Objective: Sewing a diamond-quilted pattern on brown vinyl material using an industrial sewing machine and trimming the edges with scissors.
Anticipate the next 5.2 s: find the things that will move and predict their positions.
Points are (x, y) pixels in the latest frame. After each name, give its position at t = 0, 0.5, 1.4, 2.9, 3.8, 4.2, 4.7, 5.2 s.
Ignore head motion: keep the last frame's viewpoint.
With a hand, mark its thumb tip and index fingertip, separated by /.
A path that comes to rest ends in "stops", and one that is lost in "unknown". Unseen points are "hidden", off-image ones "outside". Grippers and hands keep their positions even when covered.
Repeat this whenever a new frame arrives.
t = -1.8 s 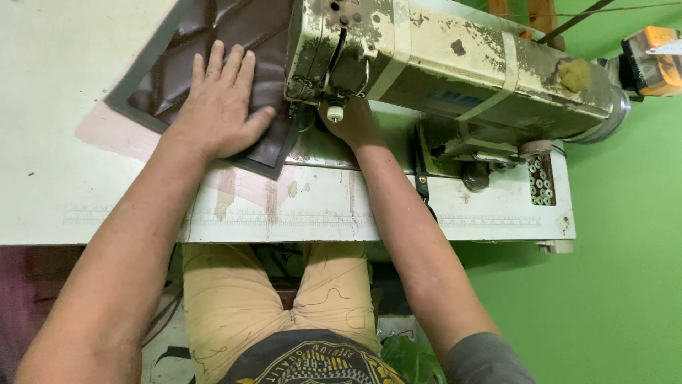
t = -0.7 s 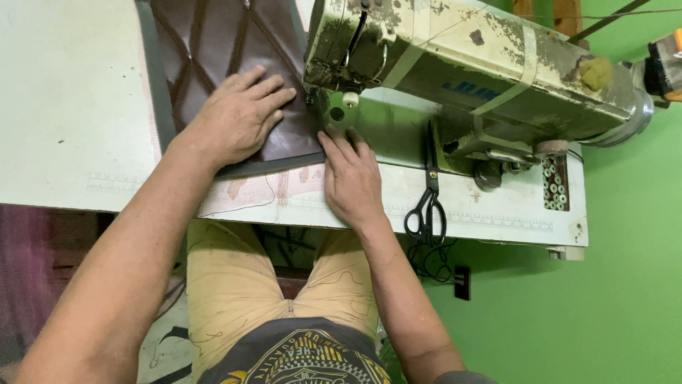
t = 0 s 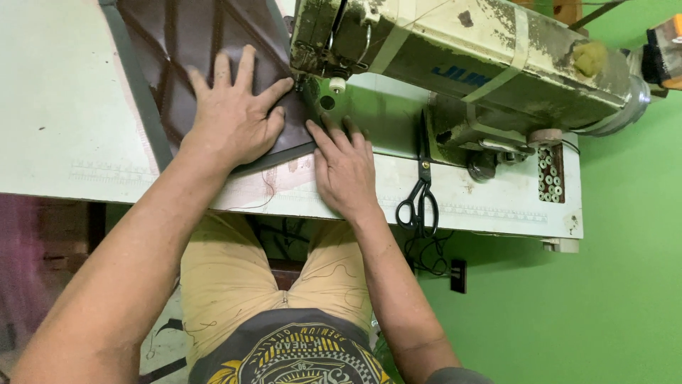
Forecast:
brown quilted vinyl panel: (208, 59) (212, 59) (213, 35) (215, 24) (244, 212) (254, 221) (267, 229) (265, 225)
left hand: (286, 109)/(290, 77) (280, 107)/(290, 75) (243, 56)/(232, 8) (267, 88)/(228, 2) (251, 130)/(246, 111) (280, 134)/(278, 92) (288, 141)/(276, 97) (291, 129)/(276, 81)
right hand: (318, 151)/(310, 120) (314, 152)/(309, 120) (317, 127)/(312, 99) (321, 110)/(318, 83) (329, 141)/(328, 116) (319, 139)/(322, 121) (329, 138)/(331, 127) (329, 130)/(329, 107)

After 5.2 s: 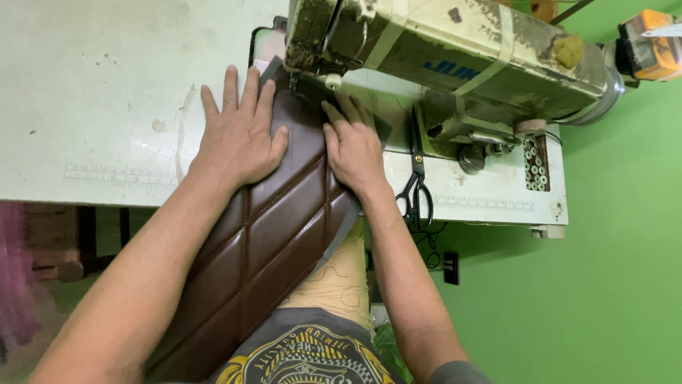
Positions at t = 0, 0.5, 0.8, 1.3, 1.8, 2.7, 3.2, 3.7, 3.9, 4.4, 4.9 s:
brown quilted vinyl panel: (264, 222) (264, 189) (267, 179) (263, 178) (252, 182) (247, 179) (248, 183) (247, 184) (247, 181) (250, 172) (248, 136)
left hand: (287, 126)/(271, 80) (285, 98)/(271, 46) (283, 81)/(269, 29) (298, 148)/(287, 100) (289, 196)/(299, 162) (273, 205)/(272, 164) (267, 206)/(272, 163) (267, 204)/(272, 164) (268, 204)/(272, 155) (271, 198)/(270, 143) (269, 172)/(263, 113)
right hand: (325, 127)/(324, 104) (326, 96)/(325, 80) (322, 83)/(341, 98) (416, 135)/(424, 119) (464, 155)/(473, 157) (311, 129)/(292, 113) (304, 217)/(284, 200) (315, 223)/(296, 205) (316, 202)/(312, 177) (313, 190)/(311, 165) (307, 170)/(312, 145)

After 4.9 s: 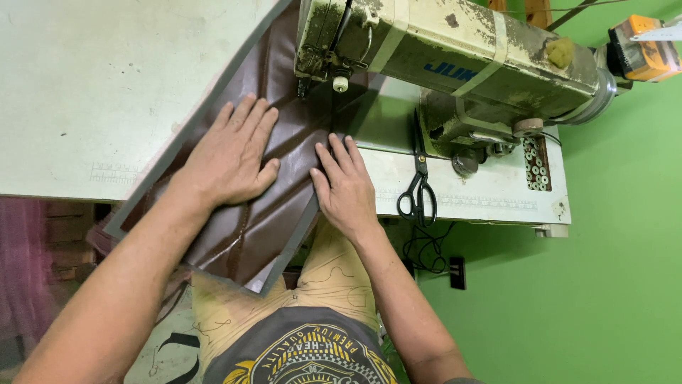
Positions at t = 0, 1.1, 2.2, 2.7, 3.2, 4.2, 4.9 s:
brown quilted vinyl panel: (258, 137) (255, 71) (254, 42) (248, 37) (248, 29) (220, 9) (201, 20)
left hand: (278, 171)/(272, 115) (285, 117)/(274, 80) (295, 136)/(273, 55) (297, 122)/(274, 41) (293, 110)/(289, 35) (294, 93)/(290, 59) (300, 94)/(284, 58)
right hand: (314, 169)/(318, 145) (318, 120)/(327, 98) (320, 83)/(335, 93) (327, 83)/(343, 99) (329, 102)/(354, 117) (609, 50)/(614, 49) (613, 83)/(603, 92)

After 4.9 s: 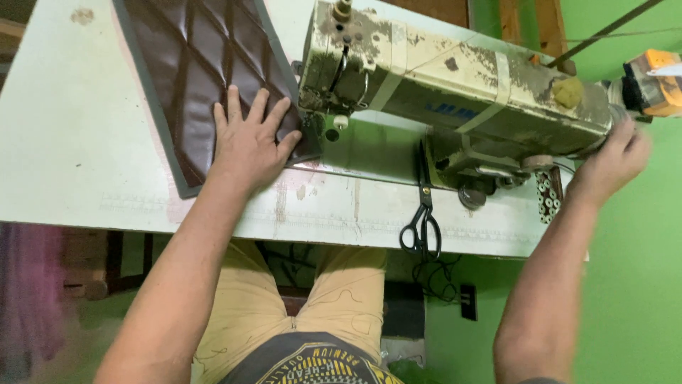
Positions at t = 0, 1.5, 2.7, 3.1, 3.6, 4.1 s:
brown quilted vinyl panel: (208, 64) (199, 69) (104, 109) (94, 133) (85, 133) (76, 140)
black tailor's scissors: (425, 199) (425, 199) (425, 199) (426, 201) (422, 204) (356, 254)
left hand: (301, 131)/(288, 96) (289, 133)/(277, 99) (218, 200)/(206, 156) (245, 265)/(221, 212) (219, 238)/(225, 225) (216, 241)/(222, 224)
right hand: (627, 122)/(616, 130) (619, 87)/(614, 110) (625, 145)/(604, 153) (424, 231)/(432, 223) (404, 245)/(430, 219) (378, 289)/(362, 259)

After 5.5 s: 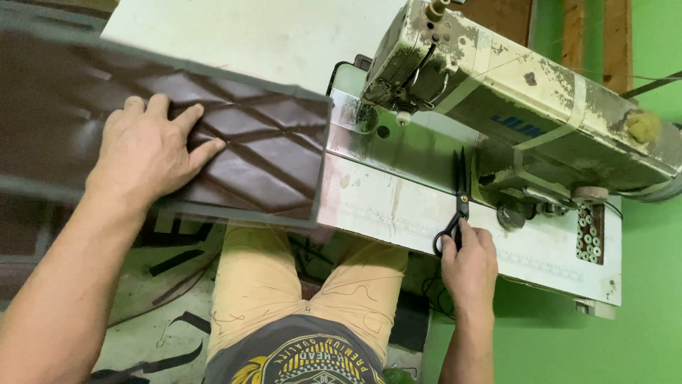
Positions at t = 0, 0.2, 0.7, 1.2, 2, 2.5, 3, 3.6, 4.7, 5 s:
brown quilted vinyl panel: (149, 130) (158, 186) (235, 229) (264, 215) (286, 235) (289, 220) (290, 233) (291, 253) (295, 234) (285, 215)
left hand: (221, 144)/(197, 108) (243, 177)/(220, 130) (323, 185)/(332, 143) (354, 154)/(348, 115) (352, 173)/(340, 129) (363, 145)/(354, 95) (357, 159)/(352, 119) (351, 185)/(344, 145) (359, 165)/(349, 129) (362, 143)/(358, 100)
right hand: (448, 237)/(466, 219) (433, 227)/(446, 201) (360, 174)/(354, 154) (380, 145)/(364, 130) (363, 149)/(355, 124) (372, 127)/(374, 107) (364, 139)/(367, 115) (364, 114)/(368, 112) (393, 117)/(397, 118) (393, 135)/(393, 148)

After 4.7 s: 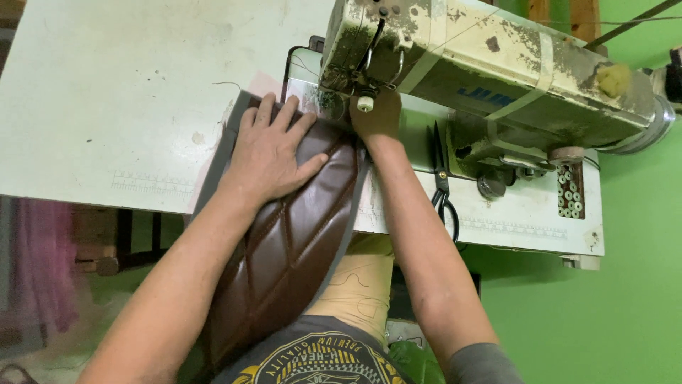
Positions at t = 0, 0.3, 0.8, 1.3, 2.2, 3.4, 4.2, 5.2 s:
brown quilted vinyl panel: (272, 240) (260, 220) (261, 226) (260, 223) (253, 217) (223, 188) (224, 163) (224, 126)
left hand: (328, 159)/(313, 121) (327, 134)/(318, 88) (311, 154)/(314, 107) (310, 142)/(316, 109) (319, 139)/(319, 91) (323, 139)/(321, 87) (312, 184)/(287, 97) (315, 149)/(298, 57)
right hand: (361, 99)/(365, 99) (362, 120)/(363, 133) (333, 138)/(334, 128) (340, 148)/(340, 140) (342, 141)/(343, 118) (343, 115)/(345, 99) (347, 94)/(362, 110) (349, 99)/(358, 111)

